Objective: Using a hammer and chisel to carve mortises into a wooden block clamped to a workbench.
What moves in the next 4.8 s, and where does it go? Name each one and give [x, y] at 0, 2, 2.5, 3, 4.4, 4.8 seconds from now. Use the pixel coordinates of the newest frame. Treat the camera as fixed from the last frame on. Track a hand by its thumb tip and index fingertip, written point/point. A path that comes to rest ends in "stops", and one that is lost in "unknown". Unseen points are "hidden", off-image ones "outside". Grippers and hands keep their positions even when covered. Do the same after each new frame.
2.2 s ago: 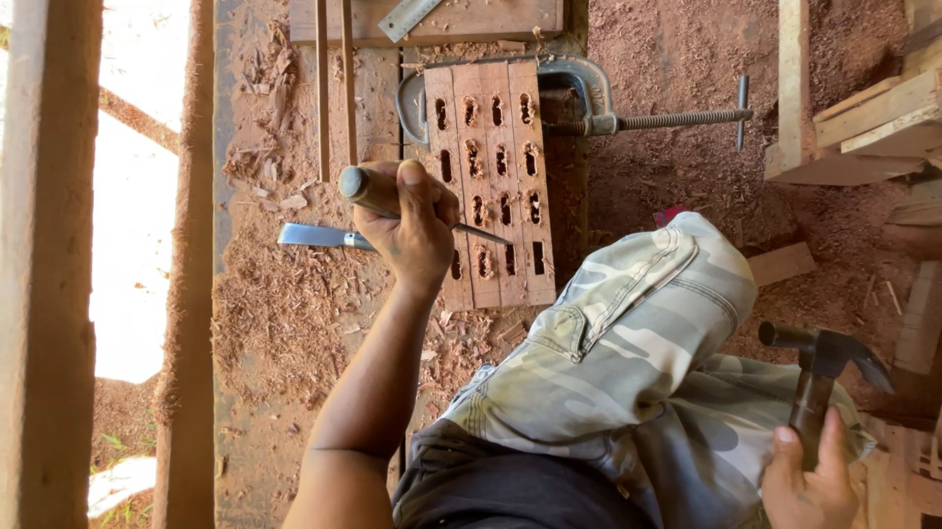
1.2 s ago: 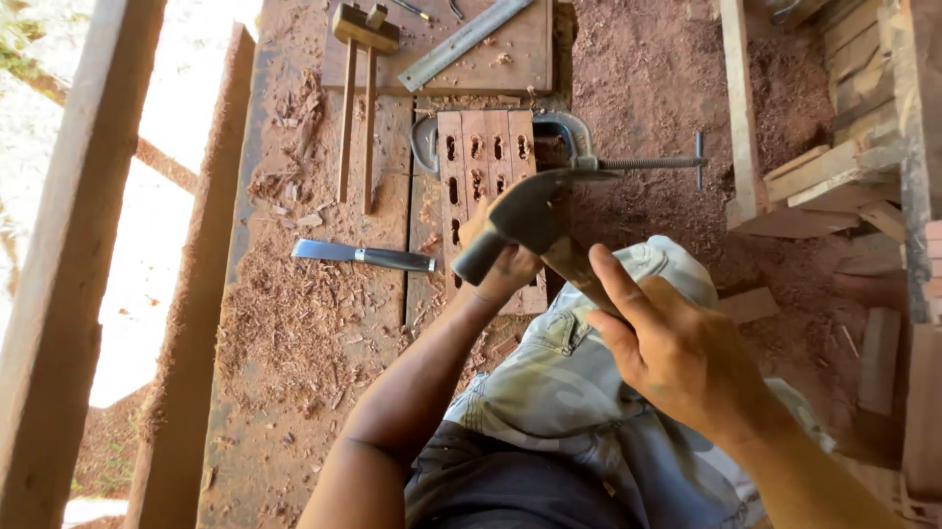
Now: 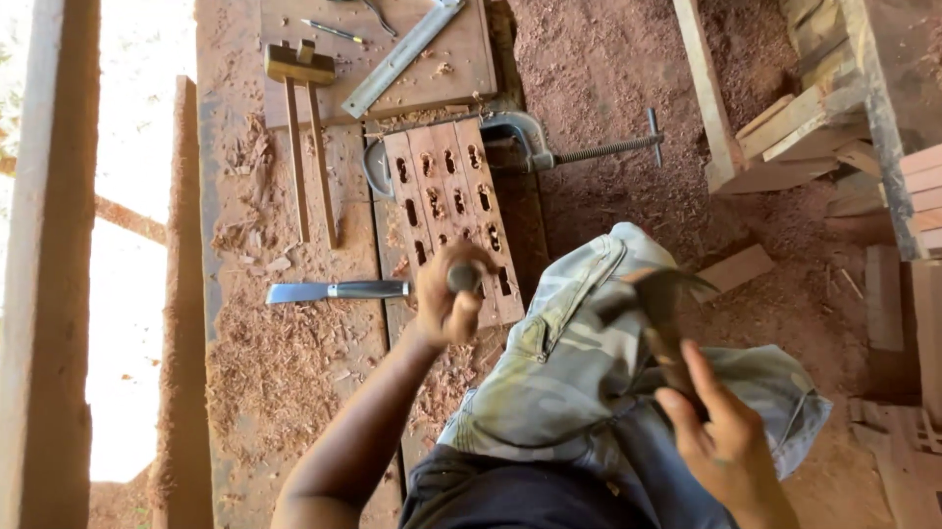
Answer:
claw hammer: [665, 341] hidden [630, 324] [571, 322] [792, 403] [792, 405]
narrow chisel with wooden handle: [464, 278] [549, 340] hidden hidden [505, 295] [485, 276]
left hand: [480, 282]/[491, 273] [572, 335]/[564, 322] [555, 310]/[537, 305] [535, 300]/[518, 289] [553, 302]/[526, 281] [524, 278]/[507, 255]

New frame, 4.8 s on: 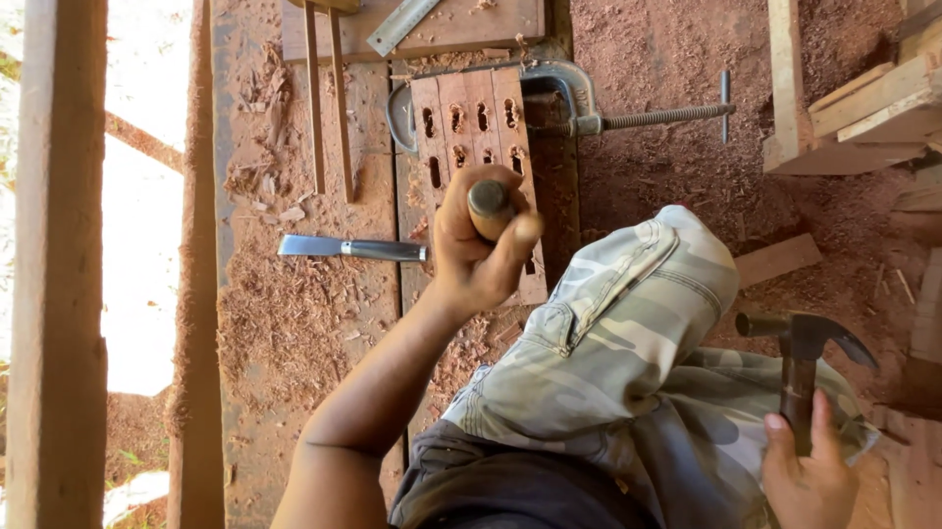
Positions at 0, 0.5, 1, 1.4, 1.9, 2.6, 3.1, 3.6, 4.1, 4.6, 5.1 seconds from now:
claw hammer: [799, 378] [804, 379] [810, 376] [808, 382] [811, 382] [819, 386] [869, 364] [915, 384] [647, 281] [602, 286] [666, 294]
narrow chisel with wooden handle: [492, 210] [491, 215] [535, 220] [453, 201] [548, 209] [472, 198] [488, 229] [517, 255] [532, 255] [528, 263] [525, 270]
left hand: [533, 217]/[518, 190] [517, 227]/[522, 189] [570, 237]/[564, 206] [475, 213]/[489, 196] [581, 224]/[575, 195] [502, 213]/[505, 196] [516, 243]/[512, 227] [564, 257]/[534, 247] [558, 286]/[549, 250] [551, 263]/[540, 229] [553, 278]/[542, 257]
right hand: [775, 420]/[820, 398] [785, 423]/[827, 404] [789, 426]/[835, 405] [790, 429]/[836, 407] [794, 430]/[840, 407] [802, 433]/[853, 409] [840, 427]/[881, 368] [880, 416]/[857, 423] [697, 375]/[708, 291] [655, 349]/[651, 270] [683, 378]/[699, 299]

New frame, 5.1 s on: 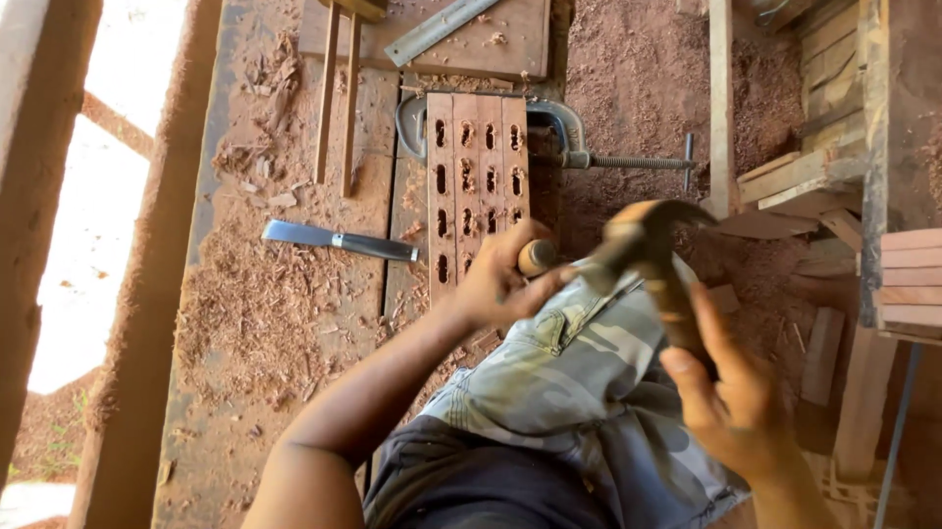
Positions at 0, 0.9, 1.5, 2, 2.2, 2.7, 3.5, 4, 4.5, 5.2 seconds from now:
claw hammer: [662, 287] [781, 313] [786, 310] [781, 312] [781, 313] [787, 310] [699, 245] [650, 209] [771, 343] [751, 383]
narrow chisel with wooden handle: [533, 260] [516, 184] [535, 182] [545, 182] [544, 179] [547, 176] [539, 230] [532, 236] [501, 169] [440, 344]
left hand: [558, 269]/[550, 250] [552, 196]/[540, 184] [569, 197]/[554, 182] [577, 196]/[558, 184] [577, 194]/[561, 181] [580, 188]/[563, 173] [557, 236]/[540, 226] [550, 244]/[530, 236] [537, 115]/[527, 120] [521, 317]/[507, 306]
right hand: [671, 361]/[691, 291] [736, 359]/[757, 310] [742, 342]/[764, 293] [737, 341]/[764, 288] [738, 343]/[765, 291] [745, 340]/[769, 282] [764, 259]/[767, 243] [698, 310]/[693, 290] [739, 380]/[788, 339] [732, 401]/[761, 368]

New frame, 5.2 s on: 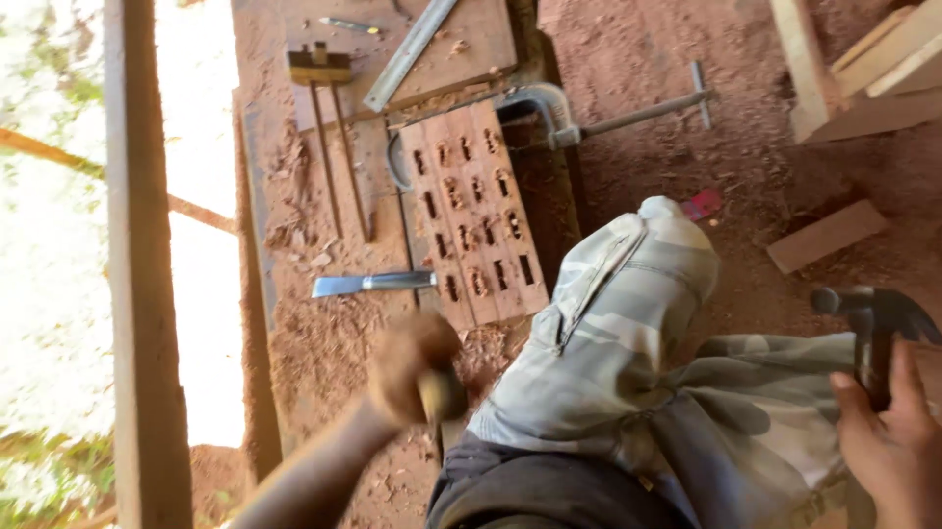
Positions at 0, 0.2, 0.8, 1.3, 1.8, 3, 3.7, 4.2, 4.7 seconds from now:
claw hammer: [874, 353] [900, 350] [857, 325] [873, 362] [877, 368] [860, 360] [858, 355] [552, 277] [519, 297]
narrow chisel with wooden handle: [437, 385] [408, 266] [385, 336] stops
wide chisel with dark handle: [371, 282] [371, 282] [392, 281] [294, 222] [515, 251] [504, 261] [492, 264] hidden hidden
left hand: [479, 356]/[462, 347] [411, 271]/[399, 274] [413, 292]/[413, 265] [334, 192]/[295, 174] [558, 268]/[552, 218] [551, 273]/[536, 264] [539, 272]/[526, 268] [545, 271]/[534, 262] [511, 253]/[525, 245]
right hand: [849, 380]/[885, 332] [880, 390]/[868, 421] [838, 386]/[832, 369] [841, 401]/[899, 356] [843, 404]/[906, 365] [830, 401]/[892, 365] [829, 391]/[894, 350] [575, 330]/[567, 263] [545, 328]/[531, 265]

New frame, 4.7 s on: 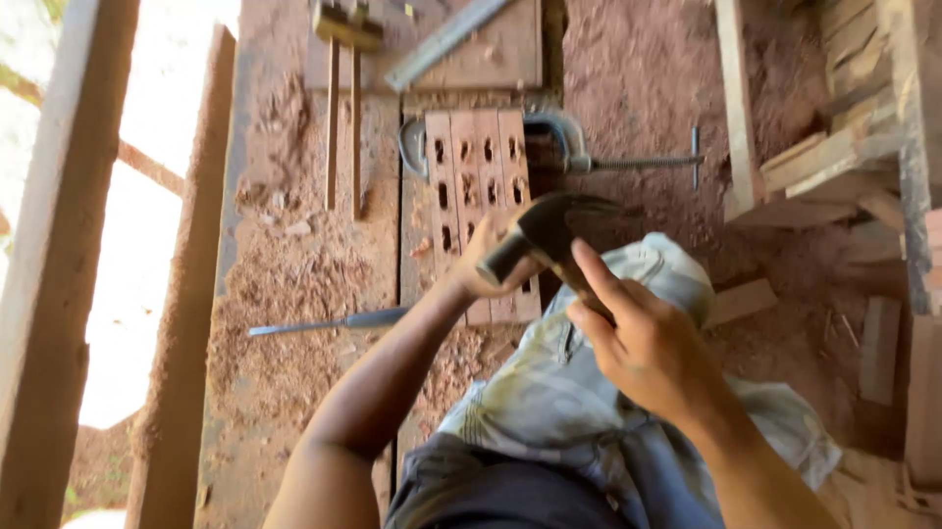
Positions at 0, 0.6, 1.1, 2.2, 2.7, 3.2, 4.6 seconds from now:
claw hammer: [567, 264] [637, 286] [647, 291] [807, 326] [841, 197] [682, 253] [701, 262]
wide chisel with dark handle: hidden [522, 279] [520, 198] [520, 223] [517, 233] [490, 171] [493, 243]
left hand: [538, 232]/[552, 227] [549, 281]/[539, 270] [568, 196]/[548, 202] [552, 235]/[531, 240] [543, 252]/[524, 249] [523, 166]/[514, 175] [531, 231]/[505, 234]
right hand: [583, 299]/[589, 235] [619, 312]/[642, 254] [630, 318]/[655, 257] [830, 261]/[817, 271] [703, 270]/[768, 199] [665, 270]/[689, 211] [677, 287]/[707, 215]

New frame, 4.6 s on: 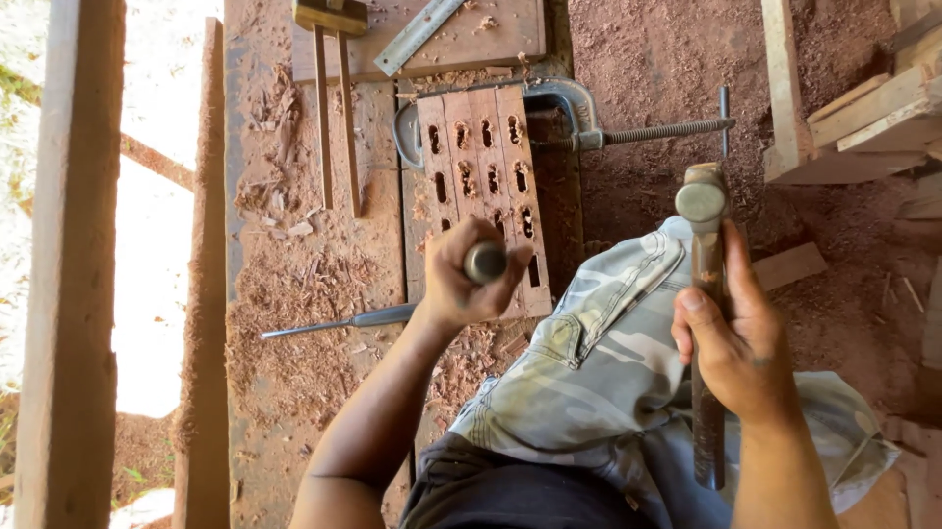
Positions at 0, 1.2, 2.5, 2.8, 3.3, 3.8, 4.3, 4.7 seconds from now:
claw hammer: [708, 272] [708, 264] [706, 265] [707, 261] [684, 253] [605, 247] [594, 260] [639, 271]
wide chisel with dark handle: [484, 264] [454, 263] [475, 217] [482, 237] [492, 243] [506, 242] [507, 248] [423, 250]
left hand: [524, 249]/[497, 253] [503, 253]/[487, 258] [520, 220]/[503, 231] [525, 236]/[500, 242] [530, 241]/[503, 246] [547, 260]/[519, 246] [541, 250]/[521, 249] [445, 234]/[433, 236]
right hand: [683, 300]/[712, 219] [688, 298]/[721, 220] [685, 300]/[715, 221] [683, 298]/[717, 219] [662, 301]/[700, 216] [616, 323]/[632, 247] [599, 327]/[609, 258] [636, 319]/[650, 253]

